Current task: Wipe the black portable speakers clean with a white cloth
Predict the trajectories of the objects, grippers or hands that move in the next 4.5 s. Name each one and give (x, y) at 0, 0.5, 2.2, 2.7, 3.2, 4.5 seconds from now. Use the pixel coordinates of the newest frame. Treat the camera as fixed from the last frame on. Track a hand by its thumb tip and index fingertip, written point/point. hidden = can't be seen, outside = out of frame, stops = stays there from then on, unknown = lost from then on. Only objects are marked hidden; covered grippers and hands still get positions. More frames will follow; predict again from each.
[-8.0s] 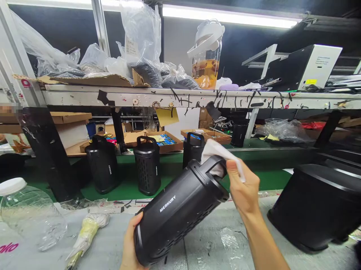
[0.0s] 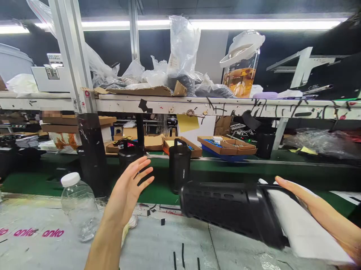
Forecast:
black portable speaker: (234, 211) (205, 170) hidden hidden hidden (182, 176)
black portable speaker: (179, 167) (179, 167) (216, 184) (205, 184) (193, 183) (210, 235)
white cloth: (305, 229) (202, 178) hidden hidden (259, 196) (248, 215)
left hand: (138, 162)/(146, 156) (120, 162)/(128, 160) (164, 172)/(157, 163) unknown
right hand: (270, 178)/(266, 187) (200, 181)/(203, 182) unknown

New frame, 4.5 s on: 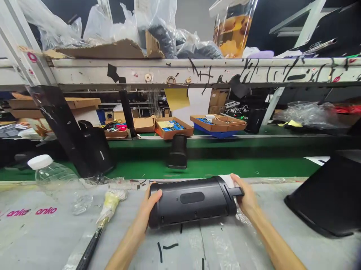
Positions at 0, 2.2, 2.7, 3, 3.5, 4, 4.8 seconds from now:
black portable speaker: (193, 201) (188, 205) (201, 217) (197, 202) (197, 204) (199, 205) (192, 204)
white cloth: (228, 182) (196, 182) (220, 183) (235, 184) (243, 180) (176, 214) (236, 201)
right hand: (237, 174)/(234, 179) (203, 199)/(195, 186) (234, 188)/(239, 194) (234, 179)/(229, 188) (245, 177)/(240, 178) (177, 240)/(164, 222) (235, 181)/(227, 188)

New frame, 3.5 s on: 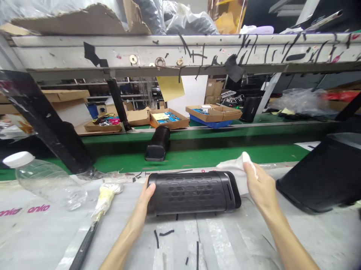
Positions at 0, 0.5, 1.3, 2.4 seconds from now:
white cloth: (237, 167) (170, 203) (230, 187) (172, 184)
right hand: (239, 164)/(234, 165) (172, 228)/(159, 212) (229, 168)/(221, 175) (159, 210)/(151, 188)

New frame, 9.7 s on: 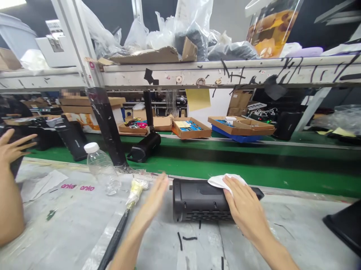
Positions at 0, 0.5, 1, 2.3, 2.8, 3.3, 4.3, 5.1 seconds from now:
black portable speaker: (210, 200) (220, 205) (220, 205) (216, 199) (224, 210) (217, 199) (216, 201) (202, 194)
white cloth: (225, 181) (181, 184) (175, 191) (203, 184) (254, 188) (245, 178) (185, 206) (236, 200)
clear plastic bottle with white cap: (103, 170) (105, 160) (127, 165) (102, 172) stops
right hand: (227, 192)/(223, 179) (190, 164)/(185, 168) (182, 173)/(170, 173) (195, 198)/(191, 183) (266, 176)/(261, 188) (257, 178)/(241, 176) (192, 230)/(183, 201) (236, 181)/(233, 188)

